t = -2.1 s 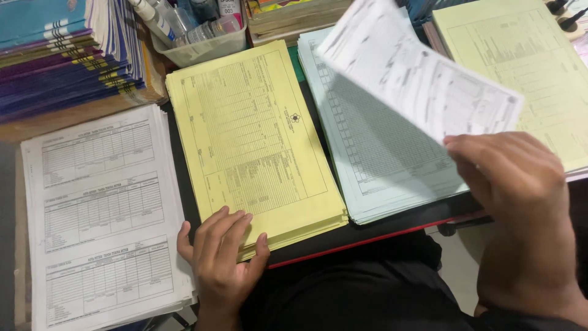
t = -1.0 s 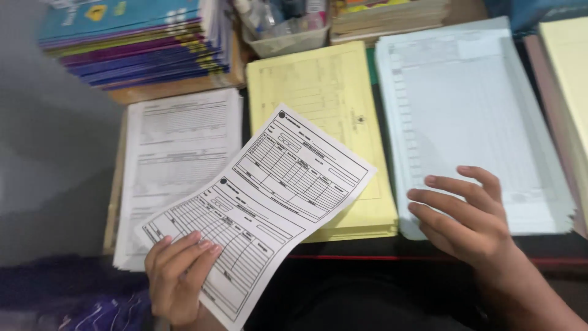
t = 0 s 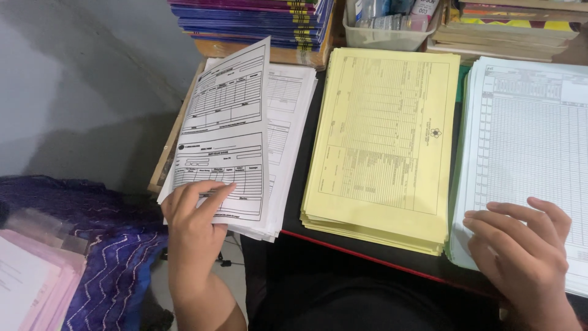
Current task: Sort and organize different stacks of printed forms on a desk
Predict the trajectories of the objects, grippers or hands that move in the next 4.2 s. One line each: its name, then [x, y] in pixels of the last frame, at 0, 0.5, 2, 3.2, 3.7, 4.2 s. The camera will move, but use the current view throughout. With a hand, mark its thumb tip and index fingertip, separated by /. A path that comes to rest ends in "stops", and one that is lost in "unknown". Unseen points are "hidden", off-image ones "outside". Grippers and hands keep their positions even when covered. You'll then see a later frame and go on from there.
white form with two printed tables: [223, 138] [236, 146] [247, 140] stops
left hand: [214, 222]/[234, 186] [206, 214]/[238, 195] [231, 217]/[250, 184] [311, 212]/[291, 180] [387, 231]/[378, 211] [386, 228]/[381, 211]
right hand: [482, 218]/[470, 227] [480, 218]/[470, 228] [482, 218]/[470, 229] [477, 217]/[468, 226] [553, 292]/[559, 294] unknown

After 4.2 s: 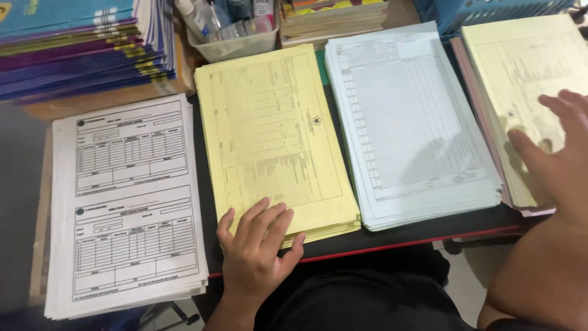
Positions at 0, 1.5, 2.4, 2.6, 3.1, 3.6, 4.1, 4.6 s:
yellow forms with emblem: [535, 101] [552, 101] [551, 102] [551, 102] [550, 103] [548, 104] [548, 104] [543, 110]

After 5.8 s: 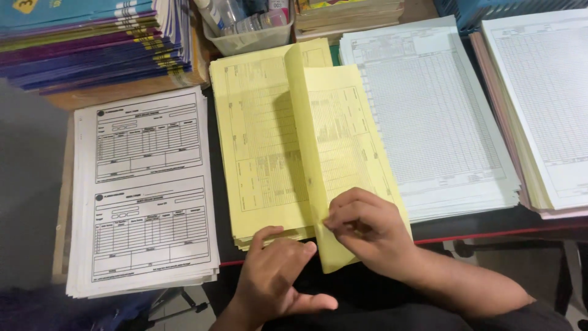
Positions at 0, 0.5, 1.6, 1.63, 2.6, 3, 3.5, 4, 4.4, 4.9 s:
yellow forms with emblem: [345, 161] [316, 164] [319, 156] [322, 156] [297, 143] [288, 135] stops
left hand: [335, 300]/[309, 252] [329, 274]/[320, 248] [317, 270]/[320, 261] [316, 271]/[317, 260] [247, 237]/[255, 237] [241, 227]/[249, 227] [241, 227]/[248, 224] [276, 234]/[254, 225] [278, 234]/[256, 223] [286, 237]/[266, 220]
right hand: [332, 225]/[331, 226] [330, 230]/[318, 238] [335, 245]/[331, 240] [333, 249]/[328, 232] [365, 219]/[354, 213] [357, 208]/[343, 203] [349, 220]/[341, 205] [346, 222]/[341, 205] [345, 217]/[342, 206] [383, 210]/[381, 192]

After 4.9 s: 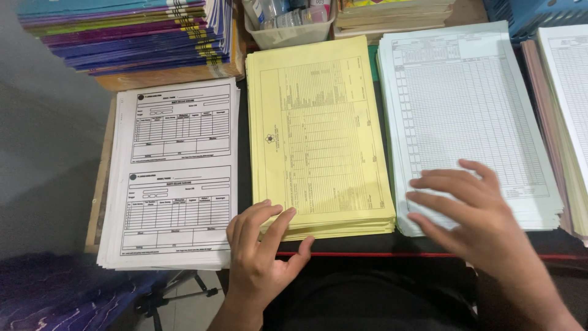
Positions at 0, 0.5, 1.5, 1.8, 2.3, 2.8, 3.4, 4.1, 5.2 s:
light blue grid form: [570, 106] [570, 106] outside outside [519, 115] [515, 151] [482, 113] [470, 125] [466, 124]
left hand: [309, 233]/[292, 214] [319, 222]/[306, 206] stops
right hand: [412, 217]/[412, 198] [581, 157]/outside [554, 173]/[574, 145] [584, 163]/[579, 143] [534, 169]/[528, 172] outside [538, 118]/[523, 67] [478, 146]/[468, 111] [573, 125]/[581, 102]

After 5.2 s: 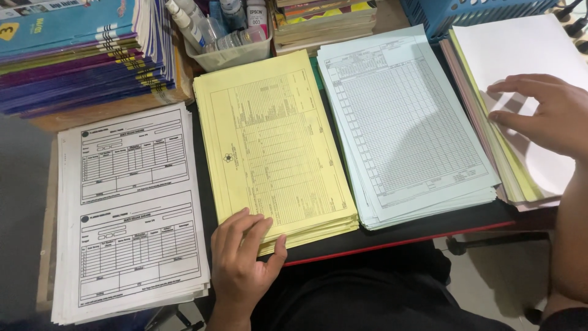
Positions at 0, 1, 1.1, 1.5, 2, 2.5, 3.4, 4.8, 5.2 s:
blank white sheet: [531, 101] [524, 106] [524, 107] [329, 150] [292, 213] [280, 228] [121, 222] [128, 207] [128, 207]
left hand: [282, 234]/[270, 223] [279, 235]/[268, 223] [281, 236]/[268, 224] [278, 240]/[265, 228] [244, 265]/[230, 282] [225, 298]/[234, 285] [63, 291]/[38, 274] unknown

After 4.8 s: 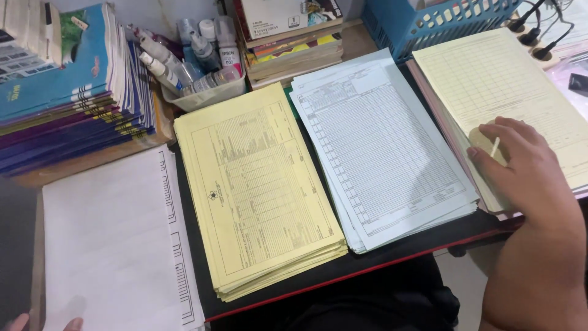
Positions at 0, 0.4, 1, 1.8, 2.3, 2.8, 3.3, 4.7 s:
yellow table form with light blue sheet: [505, 110] [505, 110] [505, 110] [505, 110] [505, 110] [488, 120] [489, 117] [190, 237]
right hand: [473, 152]/[481, 130] [477, 153]/[481, 134] [477, 158]/[483, 134] [453, 137]/[470, 109] [443, 127]/[459, 101] [467, 110]/[471, 108] [489, 115]/[493, 109] [322, 260]/[316, 238]

